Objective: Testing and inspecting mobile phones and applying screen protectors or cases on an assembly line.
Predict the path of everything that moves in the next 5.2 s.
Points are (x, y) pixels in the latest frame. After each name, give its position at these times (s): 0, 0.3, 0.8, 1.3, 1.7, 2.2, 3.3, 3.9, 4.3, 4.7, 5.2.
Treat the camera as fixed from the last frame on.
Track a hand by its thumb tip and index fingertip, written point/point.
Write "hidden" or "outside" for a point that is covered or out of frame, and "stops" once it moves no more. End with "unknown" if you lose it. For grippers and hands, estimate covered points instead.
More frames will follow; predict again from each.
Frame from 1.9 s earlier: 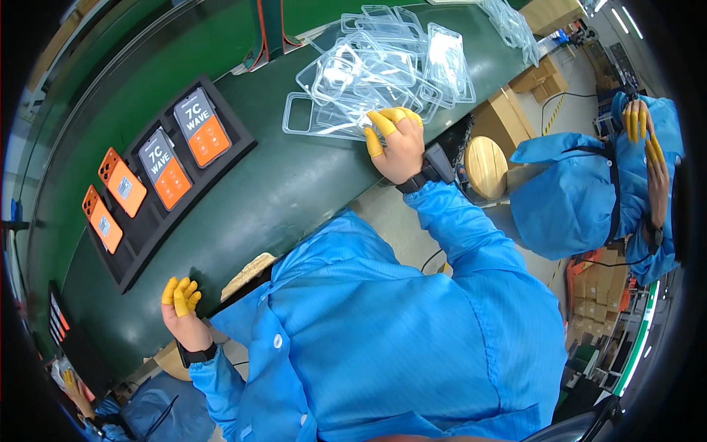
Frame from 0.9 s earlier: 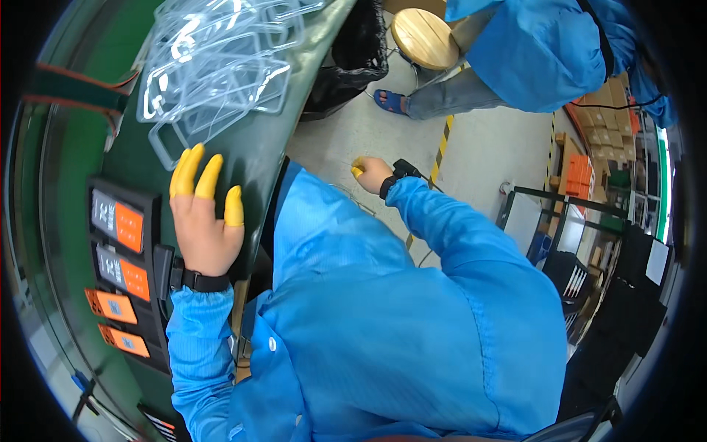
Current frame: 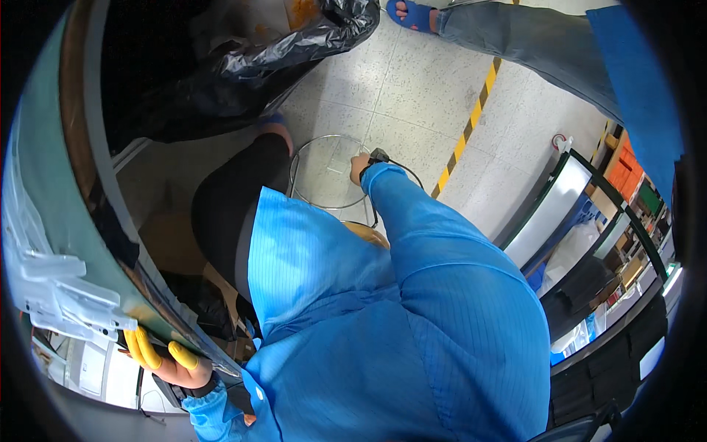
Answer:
clear phone case: (344, 157) (344, 157) (344, 157) (344, 157) (344, 157) (344, 157) hidden hidden hidden (251, 429) (225, 425)
left hand: (172, 347)/(137, 330) (176, 356)/(135, 336) (173, 360)/(131, 338) (172, 357)/(132, 337) (170, 353)/(130, 332) (165, 352)/(127, 330) (166, 349)/(128, 327) (178, 359)/(139, 340) (182, 330)/(152, 317) (191, 349)/(180, 351) (216, 403)/(223, 392)
right hand: (357, 175)/(357, 168) (343, 162)/(346, 155) (330, 148)/(343, 140) (333, 141)/(341, 138) (339, 126)/(347, 122) (350, 132)/(354, 131) (331, 120)/(333, 122) (311, 116)/(322, 116) (367, 138)/(361, 127) (329, 419)/(303, 432) (255, 423)/(250, 426)

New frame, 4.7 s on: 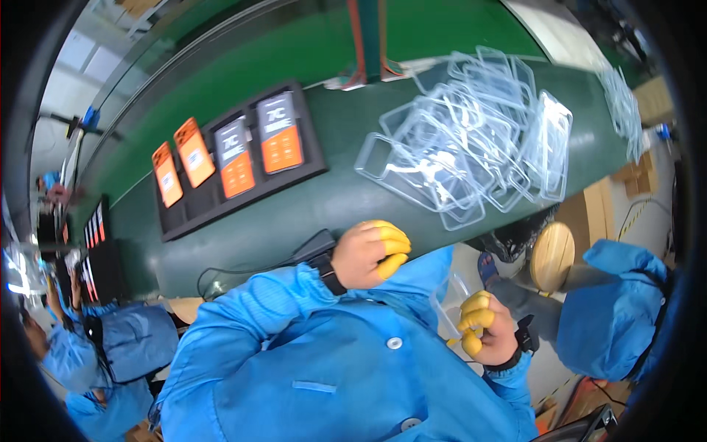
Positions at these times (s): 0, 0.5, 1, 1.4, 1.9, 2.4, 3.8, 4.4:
clear phone case: (452, 308) (258, 302) (213, 263) (217, 263) (214, 260) (215, 243) (239, 269) (230, 275)
orange smartphone: (194, 152) (194, 152) (194, 152) (199, 145) (201, 144) (210, 253) (250, 262) (247, 265)
left hand: (401, 256)/(405, 249) (242, 281)/(278, 287) (202, 270)/(213, 262) (208, 269)/(220, 260) (202, 269)/(207, 256) (202, 259)/(206, 244) (242, 278)/(240, 246) (241, 274)/(239, 241)
right hand: (465, 334)/(465, 327) (307, 335)/(293, 332) (197, 176)/(200, 154) (203, 168)/(210, 144) (215, 142)/(215, 130) (237, 251)/(224, 243) (278, 247)/(271, 238) (267, 250)/(259, 238)

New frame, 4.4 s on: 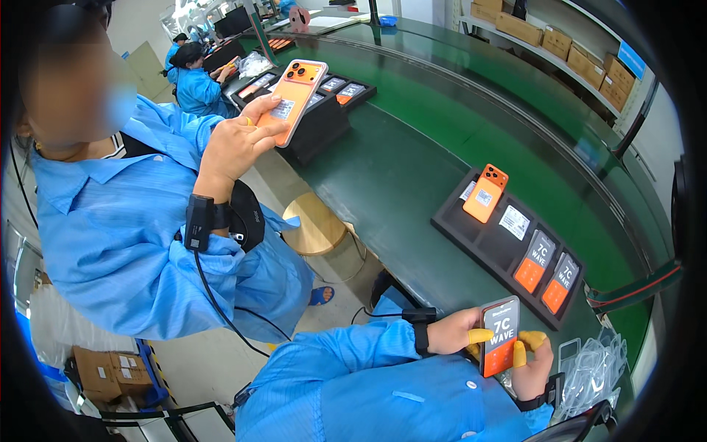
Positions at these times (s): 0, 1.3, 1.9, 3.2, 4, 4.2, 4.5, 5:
clear phone case: (499, 337) (501, 344) (499, 338) (492, 317) (492, 319) (490, 317) (487, 308) (482, 296)
orange smartphone: (499, 337) (501, 343) (499, 338) (495, 317) (493, 319) (491, 316) (487, 308) (484, 296)
left hand: (491, 337)/(506, 317) (493, 343)/(506, 329) (493, 332)/(506, 324) (481, 304)/(491, 298) (485, 331)/(495, 330) (485, 331)/(496, 328) (484, 324)/(496, 318) (483, 320)/(492, 320)
right hand: (521, 346)/(525, 335) (526, 314)/(521, 311) (526, 308)/(522, 301) (503, 338)/(499, 331) (506, 350)/(500, 361) (505, 346)/(499, 357) (506, 342)/(498, 348) (501, 336)/(493, 331)

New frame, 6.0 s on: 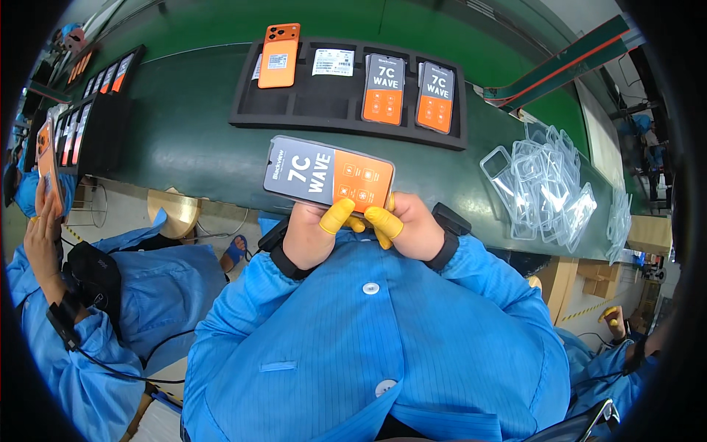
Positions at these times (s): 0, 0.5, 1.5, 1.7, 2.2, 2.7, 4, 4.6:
clear phone case: (329, 177) (334, 176) (392, 183) (391, 185) (403, 188) (409, 194) (378, 185) (362, 185)
orange smartphone: (329, 177) (334, 176) (392, 183) (391, 185) (403, 188) (409, 194) (378, 185) (362, 185)
left hand: (349, 204)/(362, 194) (351, 202)/(365, 193) (346, 211)/(361, 210) (351, 213)/(363, 215) (362, 215)/(369, 225) (364, 221)/(372, 232) (332, 201)/(338, 212) (320, 185)/(330, 178)
right hand: (369, 212)/(359, 221) (375, 210)/(371, 224) (377, 207)/(366, 211) (374, 210)/(362, 213) (373, 219)/(364, 217) (382, 219)/(370, 217) (426, 188)/(409, 180) (412, 181)/(394, 175)

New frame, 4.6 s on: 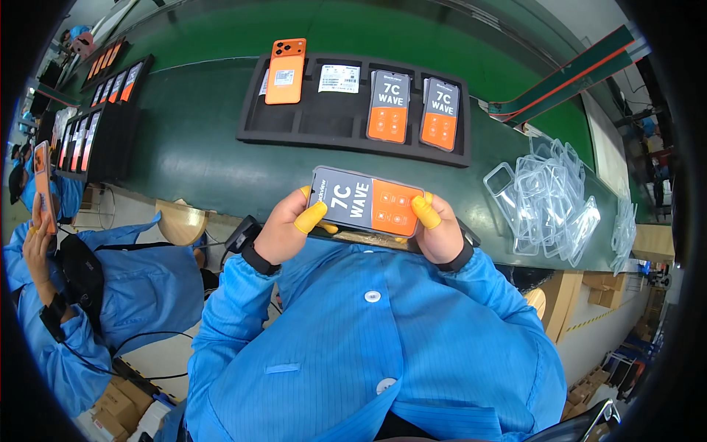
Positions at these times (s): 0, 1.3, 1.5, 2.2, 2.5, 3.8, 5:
clear phone case: (366, 202) (347, 126) (341, 96) (337, 96) stops
orange smartphone: (366, 202) (347, 126) (341, 96) (337, 96) stops
clear phone case: hidden hidden hidden hidden hidden (544, 225) (345, 184)
left hand: (324, 203)/(334, 195) (284, 186)/(295, 175) (285, 189)/(292, 176) (273, 185)/(279, 172) (277, 186)/(282, 173) (290, 188)/(293, 175) (283, 190)/(303, 180)
right hand: (415, 199)/(398, 193) (385, 141)/(373, 151) (362, 112)/(353, 120) (328, 142)/(333, 133) (325, 144)/(332, 136) (510, 218)/(523, 206) (359, 217)/(353, 165)

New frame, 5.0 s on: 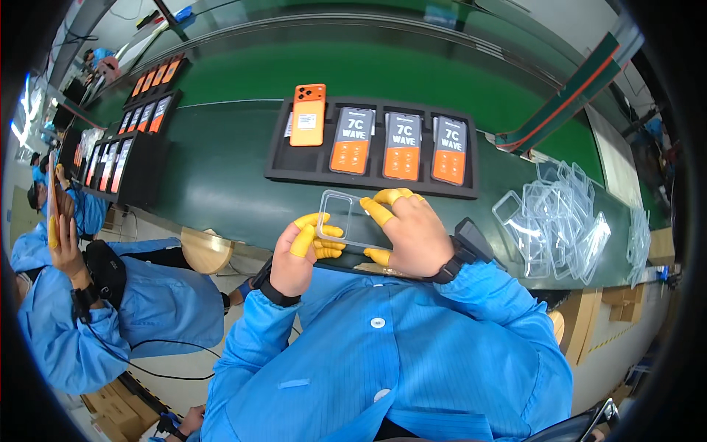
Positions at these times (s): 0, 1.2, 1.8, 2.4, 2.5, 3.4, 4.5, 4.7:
clear phone case: (362, 221) (325, 220) (321, 218) (316, 217) (314, 220) (367, 248) (376, 256) (376, 255)
orange smartphone: (308, 115) (310, 114) (316, 101) (333, 170) (340, 208) (371, 251) (377, 257) (376, 257)
left hand: (307, 226)/(325, 217) (295, 226)/(306, 224) (293, 225)/(303, 222) (282, 224)/(294, 217) (286, 227)/(299, 219) (313, 241)/(334, 231) (331, 249)/(342, 241) (330, 248)/(341, 239)
right hand: (375, 250)/(369, 204) (304, 131)/(320, 113) (314, 114)/(326, 104) (365, 167)/(349, 147) (376, 207)/(354, 185) (402, 249)/(391, 234) (396, 249)/(391, 241) (398, 249)/(393, 242)

